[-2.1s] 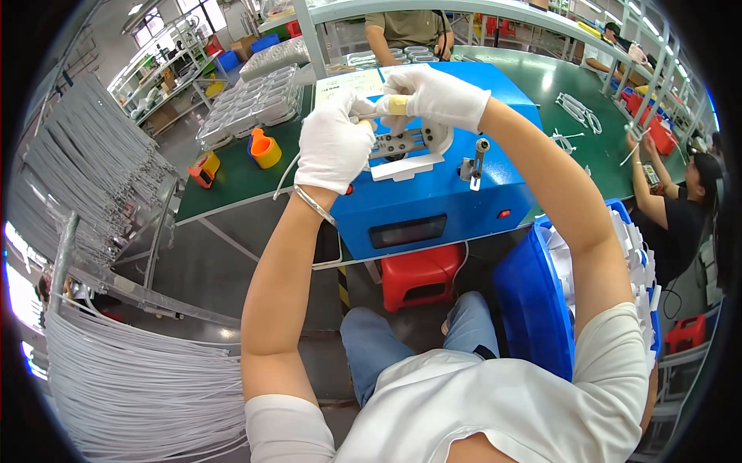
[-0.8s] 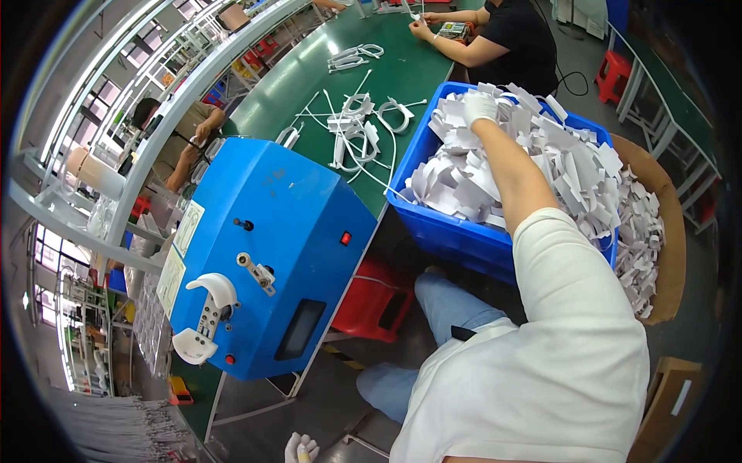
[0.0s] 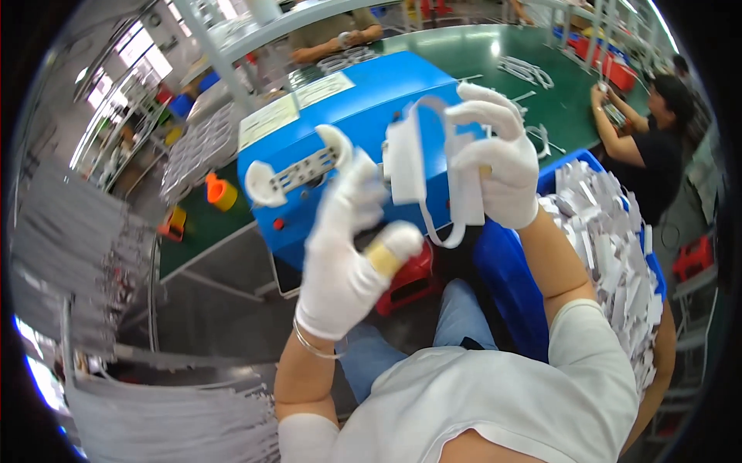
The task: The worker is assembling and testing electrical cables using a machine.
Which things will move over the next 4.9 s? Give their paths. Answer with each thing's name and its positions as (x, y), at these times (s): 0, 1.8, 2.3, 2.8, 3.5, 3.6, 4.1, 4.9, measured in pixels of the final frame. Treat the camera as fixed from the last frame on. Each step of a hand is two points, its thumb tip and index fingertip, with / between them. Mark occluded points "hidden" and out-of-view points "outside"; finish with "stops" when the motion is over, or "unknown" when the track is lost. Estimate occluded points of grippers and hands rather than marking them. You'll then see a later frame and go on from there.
white paper cable sleeve: (434, 171) (303, 168) stops
white cable: hidden hidden hidden (291, 343) (376, 294) (380, 293) (385, 288) (450, 113)
left hand: (404, 226)/(360, 163) (281, 261)/(301, 256) (234, 366)/(231, 359) (314, 342)/(320, 341) (299, 286)/(307, 282) (260, 267)/(269, 260) (259, 184)/(252, 172) (384, 338)/(377, 331)
right hand: (460, 158)/(469, 166) (429, 300)/(430, 305) (431, 303)/(431, 309) (418, 326)/(415, 322) (363, 300)/(360, 305) (366, 296)/(363, 302) (376, 285)/(373, 302) (436, 115)/(440, 118)

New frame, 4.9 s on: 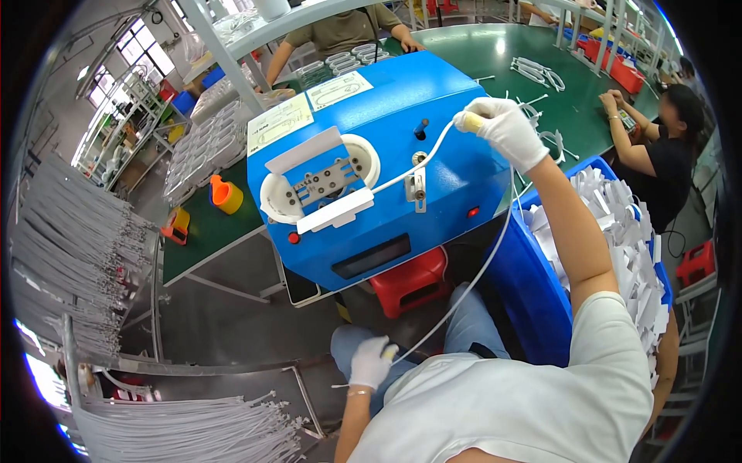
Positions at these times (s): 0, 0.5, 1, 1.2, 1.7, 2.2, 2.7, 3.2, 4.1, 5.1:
white paper cable sleeve: (320, 182) (320, 182) (320, 182) (320, 182) (320, 182) (320, 182) (317, 177) (332, 173) (333, 168) (509, 140)
white cable: (470, 119) (480, 106) (510, 130) (456, 190) (373, 185) (348, 148) (317, 169) (337, 162) (338, 159) (515, 151)
left hand: (395, 348)/(387, 340) (405, 365)/(403, 355) (415, 361)/(417, 353) (436, 352)/(436, 332) (346, 346)/(346, 316) (327, 101)/(354, 98) (253, 180)/(262, 166) (290, 164)/(288, 154) (290, 166)/(284, 160) (210, 261)/(212, 240)
right hand: (459, 122)/(462, 125) (460, 112)/(462, 117) (492, 137)/(490, 143) (458, 198)/(460, 201) (470, 194)/(470, 191) (354, 75)/(354, 70) (343, 155)/(325, 148) (320, 142)/(324, 139) (299, 152)/(307, 147) (619, 245)/(617, 241)

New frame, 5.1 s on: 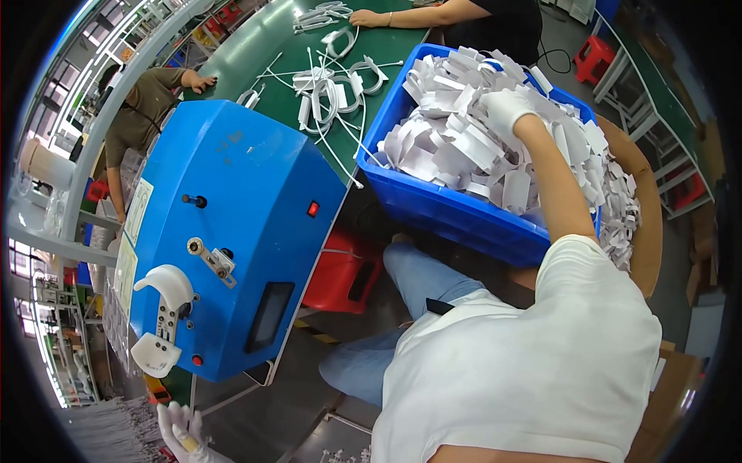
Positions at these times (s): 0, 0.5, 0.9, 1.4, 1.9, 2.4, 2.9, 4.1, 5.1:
white paper cable sleeve: hidden (249, 195) (158, 334) stops
white cable: hidden hidden hidden hidden hidden hidden (273, 450) (318, 345) (301, 208)
left hand: (169, 426)/(162, 407) (288, 276)/(232, 261) (126, 344)/(116, 332) (161, 363)/(143, 358) outside outside (280, 439)/(278, 434) (333, 335)/(325, 321) (197, 373)/(197, 364)
right hand: (492, 109)/(487, 107) (283, 165)/(263, 116) (155, 260)/(137, 243) (156, 273)/(154, 265) (285, 192)/(278, 191) (297, 254)/(288, 253) (338, 351)/(337, 345) (295, 355)/(283, 356) (292, 212)/(301, 224)

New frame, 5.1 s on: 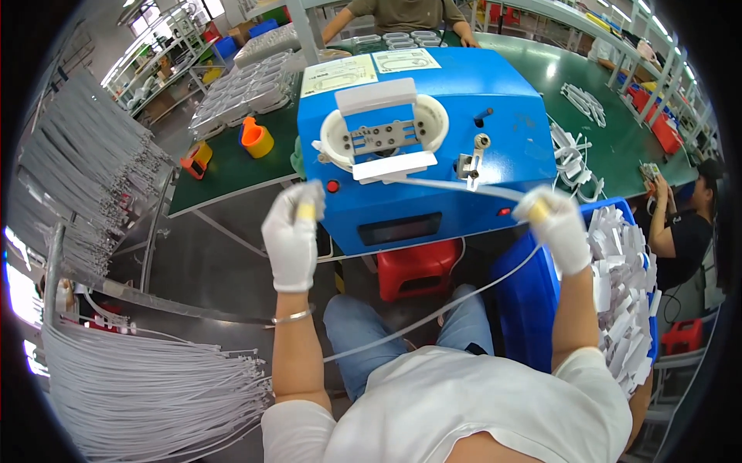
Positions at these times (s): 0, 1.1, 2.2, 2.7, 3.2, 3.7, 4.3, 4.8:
white paper cable sleeve: (384, 132) (384, 132) (383, 134) (382, 137) (382, 139) (528, 76) (543, 149) (543, 149)
white cable: (533, 206) (465, 136) (384, 128) (382, 130) (386, 131) (539, 97) (555, 163) (555, 163)
left hand: (311, 190)/(318, 186) (437, 319)/(440, 297) (349, 121)/(347, 102) (337, 97)/(326, 79) (350, 105)/(333, 131) (235, 169)/(232, 142) (380, 314)/(376, 311) (383, 311)/(388, 311)
right hand: (527, 202)/(520, 213) (513, 152)/(511, 157) (380, 95)/(382, 94) (384, 99)/(379, 100) (363, 98)/(370, 99) (574, 93)/(575, 94) (464, 331)/(466, 329) (444, 304)/(441, 307)

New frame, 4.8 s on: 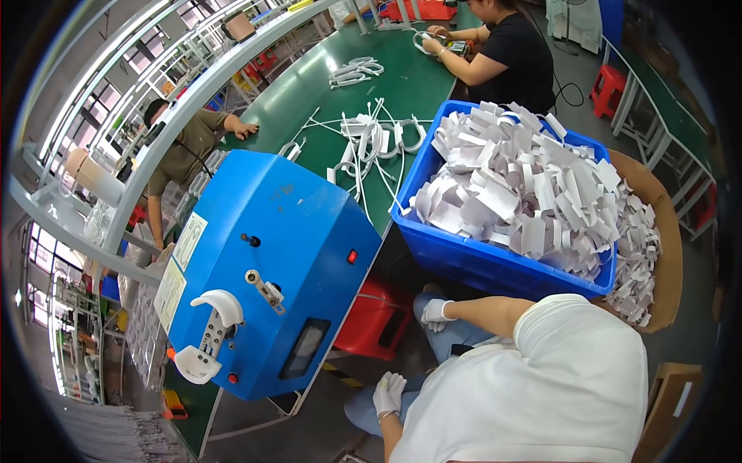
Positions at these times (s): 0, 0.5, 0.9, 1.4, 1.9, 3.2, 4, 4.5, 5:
left hand: (383, 381)/(388, 376) (393, 377)/(397, 374) (393, 378)/(397, 374) (395, 377)/(399, 373) (393, 379)/(397, 375) (458, 369)/(459, 365) (426, 430)/(421, 429) (423, 438)/(425, 438) (420, 437)/(420, 438)
right hand: (417, 327)/(419, 329) (420, 324)/(420, 330) (429, 324)/(433, 330) (431, 325)/(427, 331) (430, 336)/(422, 332) (494, 349)/(490, 351) (440, 416)/(435, 414) (425, 395)/(424, 391) (507, 343)/(492, 344)

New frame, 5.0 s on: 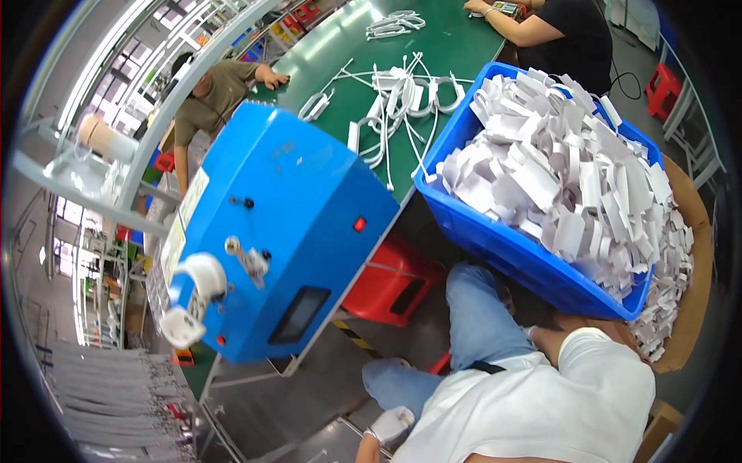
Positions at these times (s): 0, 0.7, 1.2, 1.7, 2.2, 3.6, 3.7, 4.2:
white paper cable sleeve: hidden hidden hidden hidden (583, 124) (191, 303) (194, 302) (201, 304)
left hand: (411, 418)/(411, 419) (368, 351)/(369, 352) (421, 420)/(423, 421) (413, 401)/(413, 401) (416, 393)/(417, 393) (164, 320)/(156, 314) (163, 317)/(156, 312) (189, 341)/(176, 324)
right hand: (525, 338)/(511, 335) (500, 346)/(498, 340) (501, 298)/(505, 298) (602, 245)/(614, 223) (585, 146)/(584, 140) (203, 257)/(184, 239) (201, 261)/(191, 246) (200, 262)/(207, 251)

